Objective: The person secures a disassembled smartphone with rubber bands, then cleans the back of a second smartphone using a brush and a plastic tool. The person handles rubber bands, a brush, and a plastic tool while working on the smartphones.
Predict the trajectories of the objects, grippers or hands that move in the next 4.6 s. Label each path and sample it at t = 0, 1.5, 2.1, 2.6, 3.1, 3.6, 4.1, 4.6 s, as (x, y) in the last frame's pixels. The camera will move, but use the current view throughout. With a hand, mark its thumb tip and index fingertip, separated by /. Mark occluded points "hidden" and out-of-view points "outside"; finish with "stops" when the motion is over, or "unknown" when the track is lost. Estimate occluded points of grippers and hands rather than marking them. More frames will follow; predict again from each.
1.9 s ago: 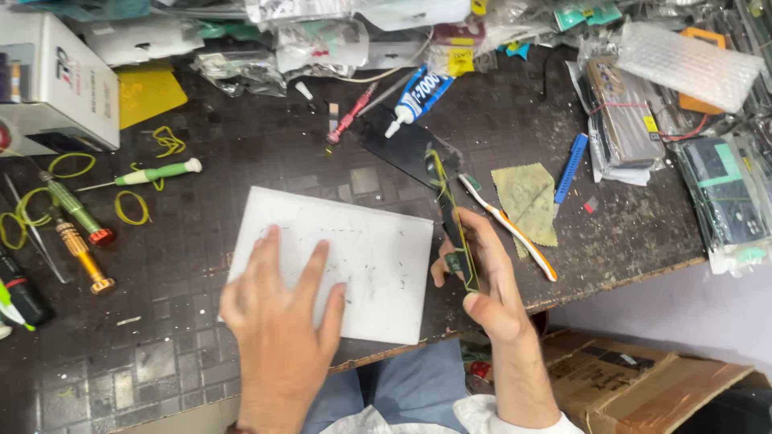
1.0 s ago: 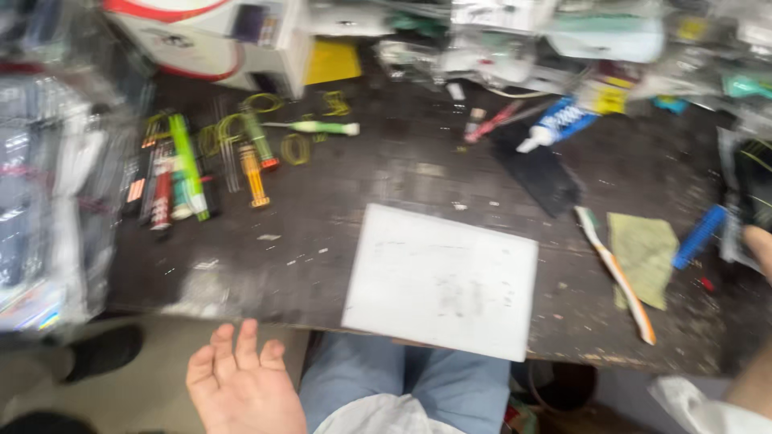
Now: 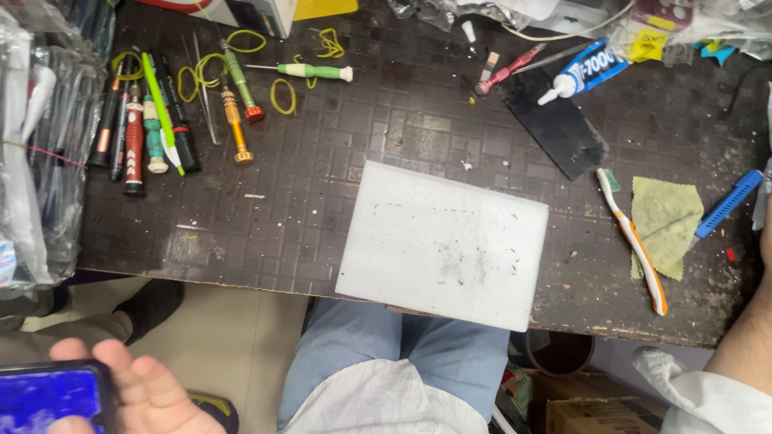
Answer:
blue Samsung smartphone: (51, 401) (461, 257) stops
left hand: outside/(60, 368) (376, 278)/(409, 195) (320, 238)/(306, 160) (155, 200)/(192, 166) (191, 312)/(220, 290) (403, 303)/(405, 299) (385, 208)/(384, 200) (388, 205)/(385, 203)

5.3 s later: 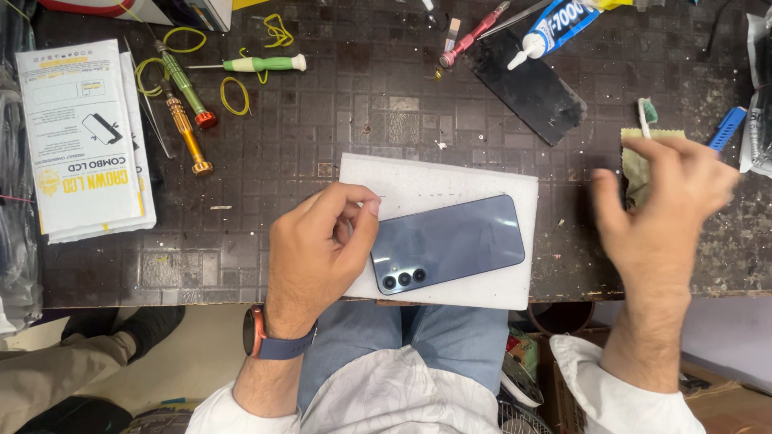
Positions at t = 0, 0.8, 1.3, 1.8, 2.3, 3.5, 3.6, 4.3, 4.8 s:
black and orange plastic sheet: (528, 89) (543, 121) (544, 119) (549, 114) (639, 121) (696, 97) (695, 92) (716, 119) (708, 122)
orange and white toothbrush: (645, 128) (656, 147) stops
left hand: (373, 206)/(369, 200) (425, 299)/(437, 228) (421, 291)/(422, 225) (420, 289)/(416, 244) (428, 285)/(414, 249) (288, 155)/(367, 96) (305, 147)/(384, 98) (356, 136)/(446, 99) (407, 274)/(407, 275)
right hand: (606, 185)/(630, 162) (554, 181)/(597, 147) (565, 177)/(598, 142) (596, 174)/(601, 170) (713, 194)/(674, 189) (688, 175)/(704, 164) (686, 174)/(702, 164) (675, 174)/(694, 173) (679, 175)/(686, 167)

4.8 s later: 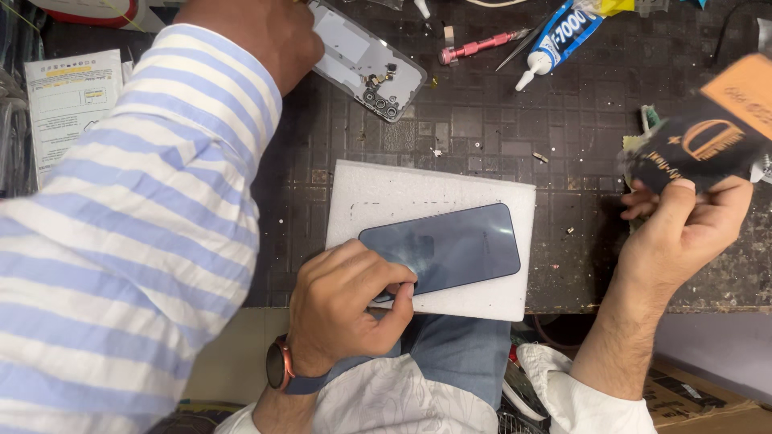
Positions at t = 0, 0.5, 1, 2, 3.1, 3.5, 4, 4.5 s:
blue Samsung smartphone: (440, 251) (440, 250) (441, 250) (440, 250) (451, 251) (442, 259) (445, 267) (443, 286)
black and orange plastic sheet: (712, 130) (632, 146) (637, 148) (688, 127) (697, 215) (665, 258) (686, 279) (679, 266)
left hand: (400, 282)/(400, 283) (402, 282)/(401, 282) (403, 281)/(403, 282) (399, 284)/(402, 284) (464, 291)/(449, 224) (475, 279)/(455, 226) (454, 254)/(503, 239) (434, 193)/(508, 262)
right hand: (685, 184)/(691, 177) (702, 189)/(697, 189) (704, 195)/(707, 181) (688, 182)/(733, 167) (619, 264)/(650, 237) (572, 274)/(618, 255) (584, 277)/(622, 259) (545, 268)/(575, 263)

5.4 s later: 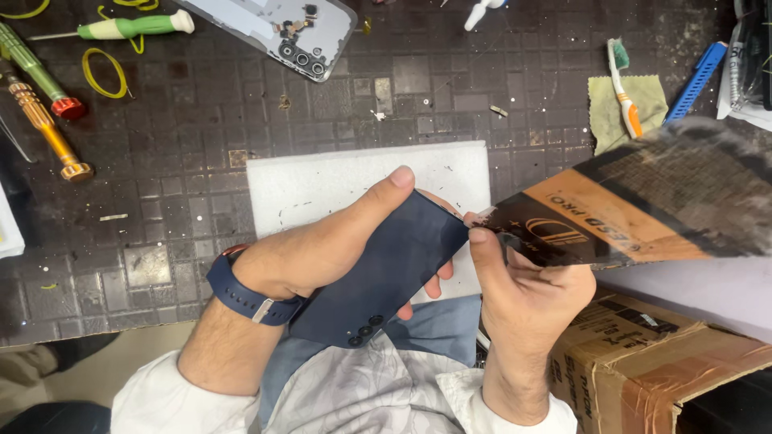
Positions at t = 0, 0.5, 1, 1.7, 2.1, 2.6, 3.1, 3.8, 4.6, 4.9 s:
blue Samsung smartphone: (384, 271) (376, 278) (375, 278) (375, 278) (373, 277) (371, 281) stops
black and orange plastic sheet: (615, 211) (604, 209) (606, 202) (604, 216) (598, 206) (553, 232) (539, 231) (549, 228) (595, 223) (595, 238)
left hand: (400, 169)/(461, 231) (408, 192)/(460, 235) (412, 194)/(449, 243) (413, 196)/(455, 231) (412, 192)/(455, 226) (417, 197)/(440, 244) (420, 201)/(451, 238) (426, 203)/(452, 239) (411, 213)/(441, 255) (415, 212)/(443, 251)
right hand: (481, 230)/(508, 214) (478, 226)/(499, 215) (477, 227)/(499, 219) (480, 230)/(497, 222) (474, 231)/(497, 223) (465, 233)/(506, 207) (463, 233)/(495, 215) (463, 235)/(488, 213) (470, 230)/(493, 219) (466, 223)/(500, 206)

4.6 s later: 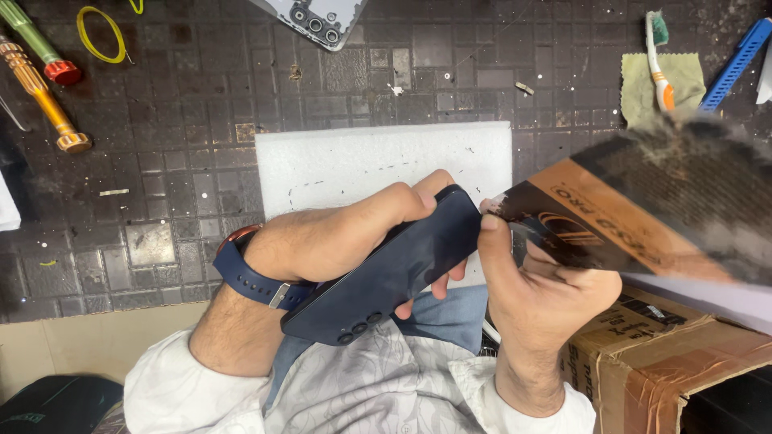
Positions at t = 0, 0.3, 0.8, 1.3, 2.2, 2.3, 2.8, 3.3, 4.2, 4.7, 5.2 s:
blue Samsung smartphone: (386, 269) (386, 269) (385, 269) (386, 268) (381, 272) (380, 273) (373, 284) (370, 282) (388, 278) (434, 180) (395, 185)
black and orange plastic sheet: (627, 211) (629, 227) (607, 240) (582, 265) (483, 282) (484, 280) (451, 274) (460, 280) (625, 177) (687, 184) (655, 199)
left hand: (428, 195)/(458, 241) (433, 195)/(460, 237) (433, 195)/(465, 235) (430, 195)/(466, 233) (431, 198)/(450, 254) (427, 209)/(440, 261) (422, 218)/(440, 229) (423, 201)/(450, 231) (445, 190)/(479, 249) (343, 115)/(469, 126) (380, 173)/(432, 102)
right hand: (489, 216)/(515, 204) (486, 208)/(526, 190) (485, 206)/(524, 190) (487, 215)/(522, 206) (446, 240)/(503, 217) (433, 248)/(500, 216) (454, 214)/(491, 204) (468, 228)/(493, 215) (456, 204)/(476, 190) (555, 182)/(569, 181) (526, 246)/(530, 238)

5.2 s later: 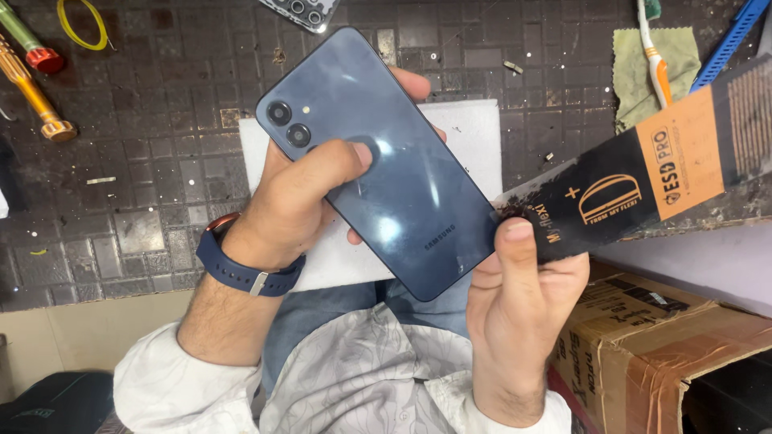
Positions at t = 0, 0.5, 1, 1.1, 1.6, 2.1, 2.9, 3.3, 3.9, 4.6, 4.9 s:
blue Samsung smartphone: (380, 165) (376, 168) (355, 160) (353, 171) (394, 240) (392, 239) (377, 254) (330, 302) (359, 274) (386, 248) (391, 246)
black and orange plastic sheet: (645, 172) (620, 164) (588, 168) (573, 168) (632, 131) (617, 139) (542, 247) (537, 271) (455, 275) (446, 78) (455, 101)
left hand: (363, 152)/(416, 79) (341, 157)/(399, 83) (336, 100)/(402, 63) (251, 60)/(404, 83) (343, 132)/(464, 183) (345, 128)/(458, 185) (342, 123)/(442, 181) (343, 147)/(413, 129) (353, 162)/(414, 169) (355, 131)/(447, 211) (358, 129)/(450, 213)
right hand: (516, 226)/(521, 218) (527, 235)/(532, 204) (478, 238)/(483, 236) (467, 244)/(473, 233) (489, 179)/(487, 176) (465, 154)/(479, 140) (437, 163)/(446, 143) (415, 163)/(420, 145) (423, 174)/(425, 156) (421, 162)/(425, 134) (429, 162)/(438, 126)

